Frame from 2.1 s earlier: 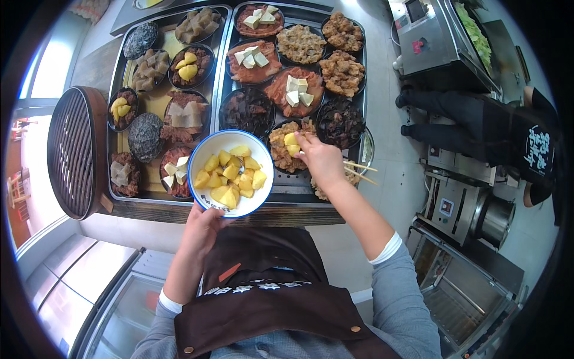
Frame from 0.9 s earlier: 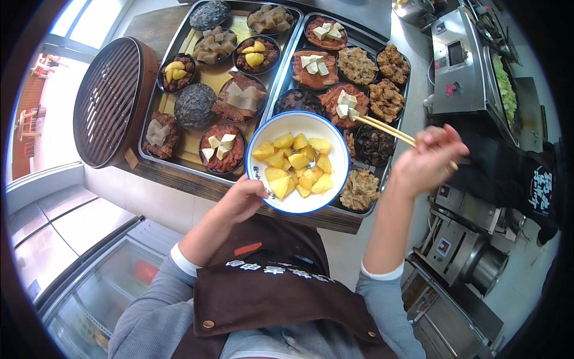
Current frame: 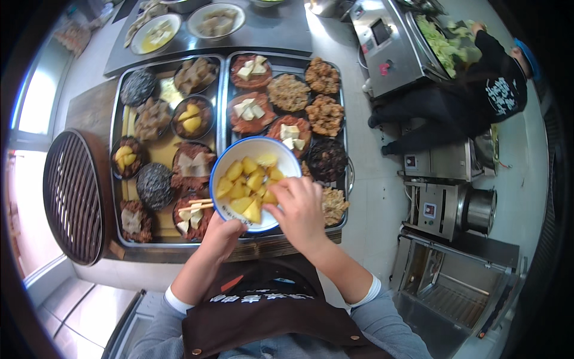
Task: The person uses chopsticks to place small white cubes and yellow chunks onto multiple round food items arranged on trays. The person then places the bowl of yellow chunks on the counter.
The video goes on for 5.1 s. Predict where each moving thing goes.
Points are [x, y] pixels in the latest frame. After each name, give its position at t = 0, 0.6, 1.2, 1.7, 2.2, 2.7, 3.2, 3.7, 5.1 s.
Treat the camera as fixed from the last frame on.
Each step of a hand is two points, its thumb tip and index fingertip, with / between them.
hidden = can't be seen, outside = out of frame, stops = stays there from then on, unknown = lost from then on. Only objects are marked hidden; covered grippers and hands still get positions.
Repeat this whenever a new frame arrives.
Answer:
blue-rimmed white bowl of yellow chunks: [256, 184] [279, 163] [298, 153] [286, 151] [295, 141] [294, 147] [282, 149] [281, 152] [280, 153]
pair of wooden chopsticks: [199, 205] [238, 192] [256, 175] [246, 174] [253, 165] [254, 169] [243, 175] [242, 178] [239, 181]
yellow potato chunk: [270, 196] [318, 117] stops
yellow potato chunk: hidden hidden hidden [304, 157] [316, 144] [317, 153] [334, 109] stops
left hand: [243, 227]/[244, 193] [279, 201]/[268, 176] [299, 187]/[288, 165] [287, 181]/[276, 163] [296, 174]/[285, 153] [296, 180]/[284, 158] [283, 182]/[271, 161] [282, 183]/[270, 164] [281, 185]/[270, 167]
right hand: [269, 208]/[271, 189] [315, 119]/[322, 112] [322, 160]/[321, 148] [332, 116]/[335, 111] [316, 157]/[313, 142] [310, 163]/[312, 147] [336, 121]/[333, 107] [327, 134]/[334, 127] [329, 118]/[322, 107]

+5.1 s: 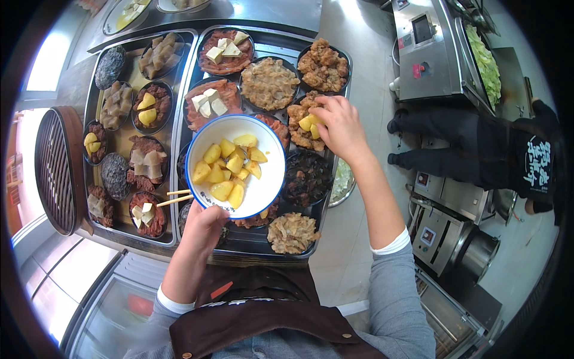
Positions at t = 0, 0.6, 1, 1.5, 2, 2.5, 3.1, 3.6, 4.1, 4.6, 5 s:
blue-rimmed white bowl of yellow chunks: [236, 167] [237, 163] [261, 156] [257, 134] [267, 118] [264, 125] [258, 130] [253, 135] [253, 126] [272, 133] [266, 132]
pair of wooden chopsticks: [178, 197] [181, 195] [198, 176] [195, 162] [203, 143] [201, 146] [195, 153] [193, 160] [193, 151] [208, 151] [202, 151]
yellow potato chunk: hidden hidden hidden hidden [265, 116] [262, 122] [316, 71] [318, 72] stops
yellow potato chunk: hidden hidden hidden hidden hidden hidden [223, 132] [219, 139] [220, 128] [244, 133] [333, 76]
left hand: [225, 212]/[224, 181] [226, 212]/[231, 180] [248, 204]/[249, 165] [244, 180]/[245, 147] [250, 164]/[254, 132] [246, 169]/[250, 139] [242, 174]/[244, 143] [241, 181]/[241, 149] [240, 168]/[245, 139] [252, 174]/[255, 146] [248, 175]/[253, 144]
right hand: [321, 125]/[314, 108] [314, 124]/[318, 103] [279, 140]/[277, 126] [328, 70]/[332, 70] [268, 127]/[270, 108] [269, 131]/[272, 119] [319, 70]/[326, 67] [300, 66]/[315, 43] [273, 120]/[271, 99] [246, 139]/[249, 122] [334, 79]/[341, 75]

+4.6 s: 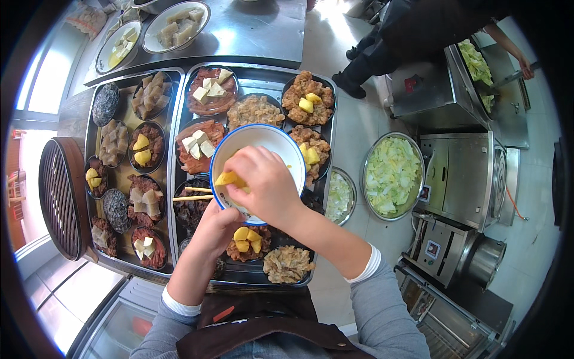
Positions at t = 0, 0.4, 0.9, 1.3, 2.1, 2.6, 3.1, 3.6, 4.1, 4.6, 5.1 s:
blue-rimmed white bowl of yellow chunks: [257, 173] [251, 173] [254, 168] [248, 174] [240, 179] [237, 183] [206, 209] [218, 213] stops
pair of wooden chopsticks: [197, 194] [192, 195] [193, 192] [191, 206] [186, 209] [183, 213] [161, 245] [171, 247] [171, 242] stops
yellow potato chunk: [228, 179] [319, 106] [314, 106] [314, 106] [314, 106] [317, 109] [319, 112] [314, 109] [324, 106] [317, 107] [319, 108]
left hand: [239, 215]/[242, 186] [236, 217]/[240, 185] [239, 213]/[244, 182] [238, 224]/[239, 187] [231, 225]/[230, 191] [225, 228]/[226, 195] [202, 255]/[199, 220] [214, 259]/[211, 223] [213, 255]/[209, 217] stops
right hand: [230, 184]/[231, 169] [320, 110]/[326, 104] [266, 189]/[262, 174] [275, 193]/[272, 186] [323, 97]/[316, 90] [321, 105]/[315, 92] [326, 116]/[329, 108] [315, 113]/[320, 106] [317, 111]/[330, 104] [314, 114]/[320, 108] [320, 111]/[328, 101]

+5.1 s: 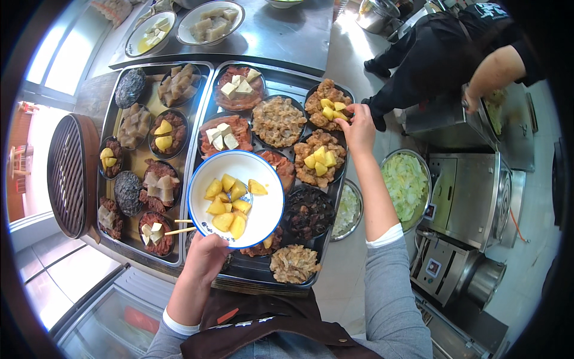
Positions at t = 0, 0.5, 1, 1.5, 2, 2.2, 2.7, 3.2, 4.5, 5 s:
blue-rimmed white bowl of yellow chunks: [236, 199] [226, 202] [183, 231] [201, 220] [197, 259] [198, 279] [227, 293] [244, 314] [171, 300] [144, 268]
pair of wooden chopsticks: [184, 226] [174, 232] [147, 265] [156, 249] [147, 270] [152, 287] [183, 305] [206, 329] [152, 302] [111, 263]
left hand: [224, 242]/[225, 210] [216, 247]/[216, 213] [181, 274]/[181, 239] [193, 265]/[194, 230] [185, 298]/[187, 269] [185, 312]/[188, 285] [217, 324]/[218, 300] [239, 342]/[240, 321] [182, 321]/[181, 294] [129, 293]/[139, 268]
right hand: [340, 119]/[348, 110] [340, 116]/[337, 103] [337, 114]/[334, 102] [312, 131]/[313, 125] [208, 299]/[204, 288] [202, 304]/[200, 294] [231, 321]/[228, 313] [250, 341]/[249, 334] [185, 320]/[189, 316] [164, 280]/[168, 274]

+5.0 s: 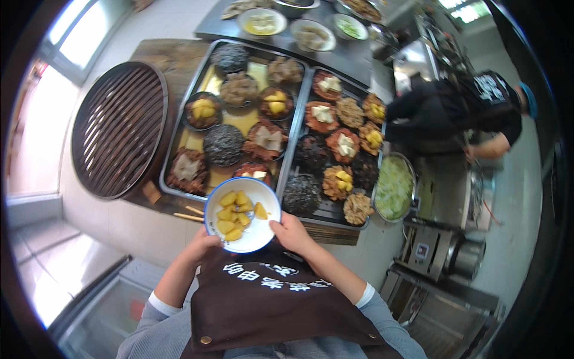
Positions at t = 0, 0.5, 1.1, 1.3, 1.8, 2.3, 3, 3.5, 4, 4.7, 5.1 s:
blue-rimmed white bowl of yellow chunks: [242, 215] [238, 203] [193, 206] [176, 209] [210, 212] [266, 185] [208, 31] [224, 18] stops
pair of wooden chopsticks: [192, 215] [182, 209] [154, 229] [145, 237] [157, 232] [173, 202] [205, 153] [169, 128] [289, 69] [367, 87] [330, 40]
left hand: [220, 245]/[228, 219] [210, 232]/[216, 207] [179, 238]/[184, 212] [167, 240]/[170, 214] [184, 244]/[186, 220] [227, 204]/[237, 194] [214, 153]/[220, 140] [174, 128]/[180, 118] [286, 66]/[297, 58] [295, 43]/[290, 46] [294, 49]/[290, 52]
right hand: [270, 222]/[267, 219] [265, 208]/[262, 205] [227, 214]/[226, 204] [230, 225]/[228, 214] [237, 215]/[239, 205] [284, 191]/[282, 193] [216, 43]/[211, 45] [224, 27]/[218, 34] [285, 67]/[286, 68] [382, 90]/[374, 91] [334, 36]/[332, 36]

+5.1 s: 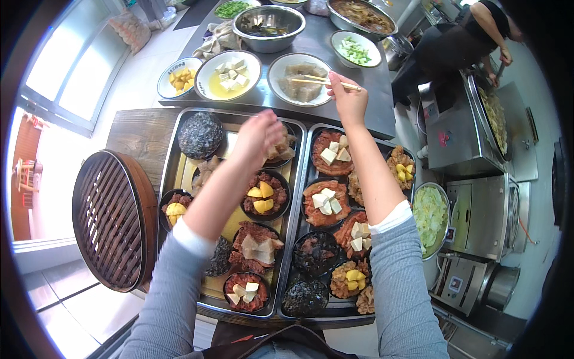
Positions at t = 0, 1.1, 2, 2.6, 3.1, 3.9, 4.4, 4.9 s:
pair of wooden chopsticks: [326, 83] [312, 83] [415, 298] [408, 316] [317, 92] [324, 80] [418, 309] [390, 325]
translucent brown jelly slice: hidden [299, 82] [393, 282] [375, 298] stops
translucent brown jelly slice: hidden hidden hidden hidden hidden [296, 75] [395, 291] [386, 304]
left hand: [273, 114]/[272, 113] [258, 275]/[265, 263] [258, 288]/[267, 276] [278, 303]/[286, 293] [242, 296]/[248, 285] [234, 292]/[240, 280] [244, 289]/[253, 277] [306, 311]/[315, 301]
right hand: [330, 75]/[329, 75] [306, 74]/[310, 78] [435, 294]/[423, 295] [412, 315]/[412, 311] [321, 85]/[319, 86] [344, 77]/[329, 80] [435, 308]/[423, 307] [387, 324]/[388, 323]

